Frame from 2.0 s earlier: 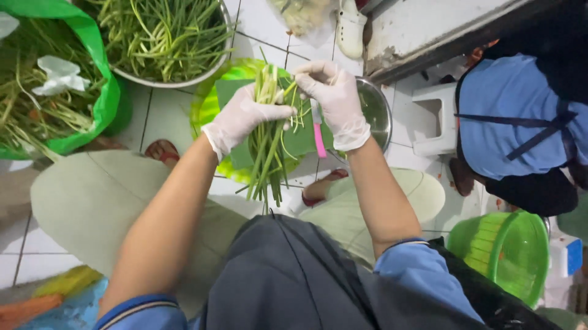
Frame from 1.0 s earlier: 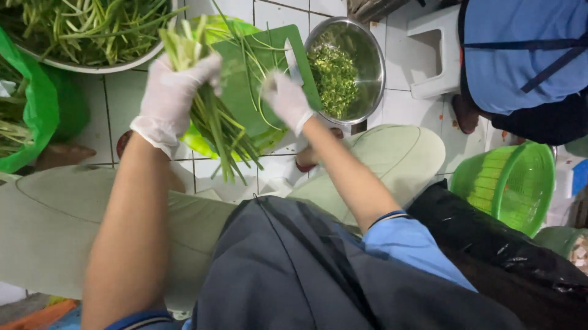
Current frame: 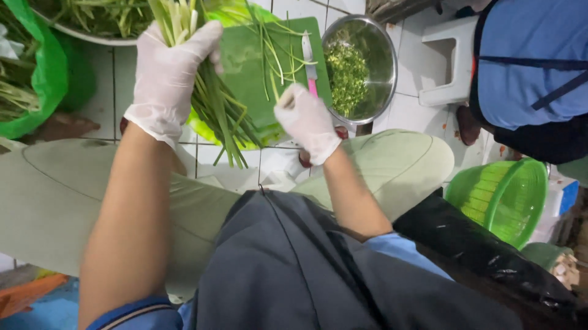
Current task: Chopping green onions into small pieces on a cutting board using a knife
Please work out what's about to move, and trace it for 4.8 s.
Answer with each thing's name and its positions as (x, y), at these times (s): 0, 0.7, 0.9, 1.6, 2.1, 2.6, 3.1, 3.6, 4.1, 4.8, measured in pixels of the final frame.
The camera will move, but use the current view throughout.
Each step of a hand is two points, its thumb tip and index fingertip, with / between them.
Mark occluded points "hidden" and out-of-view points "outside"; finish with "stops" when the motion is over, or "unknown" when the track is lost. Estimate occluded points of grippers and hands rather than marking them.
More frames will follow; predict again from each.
bunch of green onions: (202, 78) (208, 79) (211, 84) (227, 82) (234, 67) (257, 103) (250, 94) (203, 73) (156, 48) (172, 49)
few thin green onion stalks: (269, 57) (265, 59) (265, 59) (280, 67) (340, 55) (285, 109) hidden hidden hidden hidden
left hand: (212, 28)/(207, 36) (223, 35)/(218, 32) (228, 41)/(220, 39) (249, 61)/(240, 38) (259, 54)/(248, 20) (277, 88)/(279, 72) (268, 73)/(274, 51) (215, 34)/(217, 32) (167, 6)/outside (183, 13)/(183, 6)
right hand: (281, 112)/(284, 111) (270, 94)/(273, 92) (275, 94)/(279, 81) (304, 98)/(303, 94) (370, 59)/(368, 56) (305, 79)/(301, 67) (280, 28)/(274, 9) (281, 41)/(279, 42) (270, 96)/(269, 94) (311, 65)/(305, 38)

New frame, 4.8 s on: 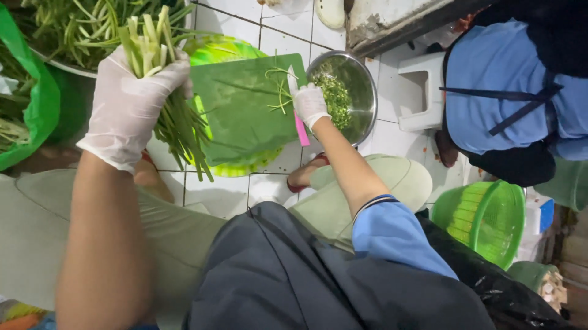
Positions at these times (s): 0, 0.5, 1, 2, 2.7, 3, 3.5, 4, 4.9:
bunch of green onions: (169, 96) (180, 103) (184, 98) (195, 98) (221, 99) (218, 105) (222, 104) (238, 96) (241, 99)
pink-handled knife: (297, 105) (297, 105) (297, 105) (297, 105) (297, 105) (298, 111) (309, 119) (302, 115) (349, 135)
left hand: (180, 66)/(180, 60) (191, 73)/(193, 68) (196, 71)/(194, 67) (220, 64)/(214, 57) (256, 107)/(260, 98) (259, 118)/(257, 107) (265, 107)/(262, 101) (291, 108)/(279, 88) (289, 106)/(283, 91)
right hand: (299, 96)/(293, 72) (279, 106)/(284, 106) (276, 109)/(281, 110) (271, 120)/(280, 113) (272, 122)/(267, 120) (286, 126)/(302, 109) (306, 131)/(311, 127) (298, 128)/(304, 125) (347, 139)/(348, 146)

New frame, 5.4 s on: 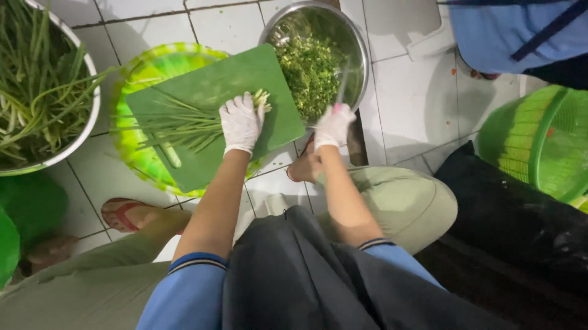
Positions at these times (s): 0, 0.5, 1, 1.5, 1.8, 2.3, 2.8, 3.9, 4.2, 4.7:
bunch of green onions: (204, 120) (187, 133) (186, 129) (188, 128) (188, 128) (186, 128) (188, 129) (185, 129) (181, 128) (179, 126)
pink-handled knife: (339, 99) (271, 110) (260, 122) (264, 128) (264, 124) (262, 123) (260, 125) (261, 126) (252, 135) (256, 126)
left hand: (262, 104)/(247, 92) (239, 108)/(233, 96) (240, 105)/(231, 100) (244, 101)/(235, 107) (241, 104)/(234, 107) (242, 102)/(234, 105) (240, 101)/(232, 106) (232, 106)/(230, 102) (228, 103)/(226, 98) (233, 105)/(229, 108)
right hand: (327, 108)/(338, 110) (268, 119)/(279, 118) (260, 133)/(272, 137) (267, 142)/(276, 145) (264, 137)/(274, 137) (264, 137)/(273, 138) (261, 137)/(269, 139) (260, 144)/(272, 145) (254, 149)/(263, 150) (256, 137)/(265, 138)

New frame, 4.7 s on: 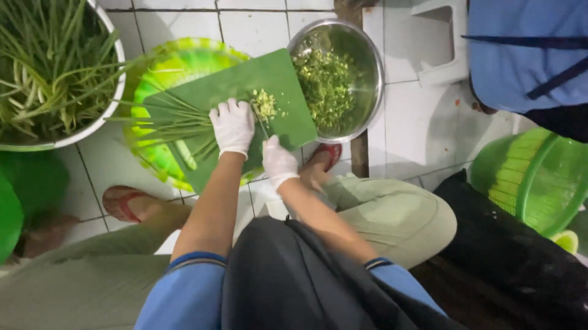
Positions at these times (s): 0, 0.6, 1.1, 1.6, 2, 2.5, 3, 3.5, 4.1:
pink-handled knife: (265, 131) (259, 135) (260, 138) (304, 122) (269, 114) (305, 113) (276, 115) (271, 146) (270, 146)
right hand: (265, 142)/(273, 144) (260, 146)/(266, 151) (260, 151)/(268, 153) (303, 146)/(304, 140) (270, 130)/(280, 129) (299, 126)/(307, 128) (261, 125)/(269, 123) (272, 161)/(282, 162) (271, 163)/(278, 159)

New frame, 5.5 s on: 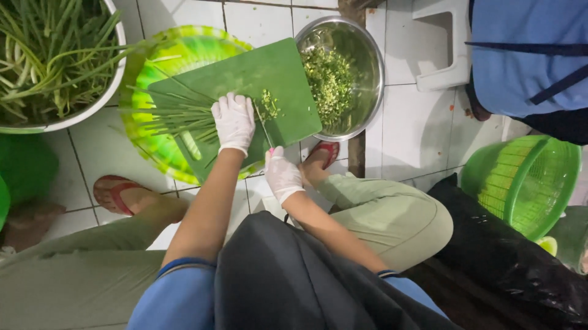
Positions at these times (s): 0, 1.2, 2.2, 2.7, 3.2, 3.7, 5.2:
bunch of green onions: (197, 116) (195, 119) (196, 120) (196, 117) (197, 121) (198, 119) (231, 112)
pink-handled knife: (267, 138) (263, 126) (261, 135) (259, 134) (306, 118) (305, 106) (291, 110)
left hand: (249, 99)/(243, 103) (245, 104)/(240, 110) (245, 103)/(239, 109) (243, 99)/(238, 107) (244, 102)/(239, 108) (243, 102)/(238, 108) (276, 95)/(267, 97)
right hand: (268, 157)/(282, 147) (267, 144)/(273, 136) (260, 147)/(271, 147) (263, 147)/(269, 147) (308, 137)/(308, 128) (303, 125)/(304, 120) (278, 124)/(282, 120)

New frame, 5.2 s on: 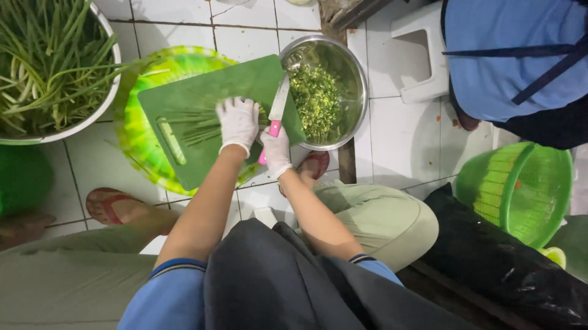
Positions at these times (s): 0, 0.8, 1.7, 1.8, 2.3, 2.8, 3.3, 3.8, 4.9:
bunch of green onions: (217, 121) (209, 125) (207, 127) (206, 127) (206, 128) stops
pink-handled knife: (276, 119) (270, 140) (264, 129) (265, 132) (260, 128) (257, 131) (261, 144) (262, 131) (258, 132)
left hand: (259, 104)/(251, 106) (251, 108)/(247, 110) (250, 107)/(242, 112) (250, 107)/(242, 110) (245, 109)/(239, 113) (244, 110)/(238, 114) (243, 112)/(237, 115) stops
right hand: (264, 133)/(268, 129) (273, 160)/(276, 153) (263, 143)/(276, 141) (262, 149)/(274, 148) (259, 140)/(271, 140) (255, 143)/(264, 145) (260, 159)/(274, 152) (262, 145)/(271, 147) (258, 148)/(267, 148)

